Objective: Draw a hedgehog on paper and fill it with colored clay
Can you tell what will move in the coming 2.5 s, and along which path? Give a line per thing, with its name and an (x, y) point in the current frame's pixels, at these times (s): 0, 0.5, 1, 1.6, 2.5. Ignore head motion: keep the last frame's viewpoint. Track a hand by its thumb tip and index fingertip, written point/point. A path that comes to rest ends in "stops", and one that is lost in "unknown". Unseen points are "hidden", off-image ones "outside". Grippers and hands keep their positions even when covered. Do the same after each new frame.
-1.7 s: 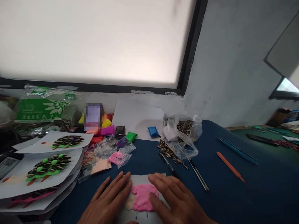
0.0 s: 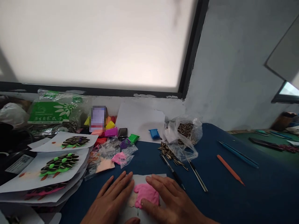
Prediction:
right hand: outside/(144, 201) (148, 215)/(144, 207) (146, 216)/(140, 207) (146, 216)/(138, 204) (146, 212)/(136, 198)

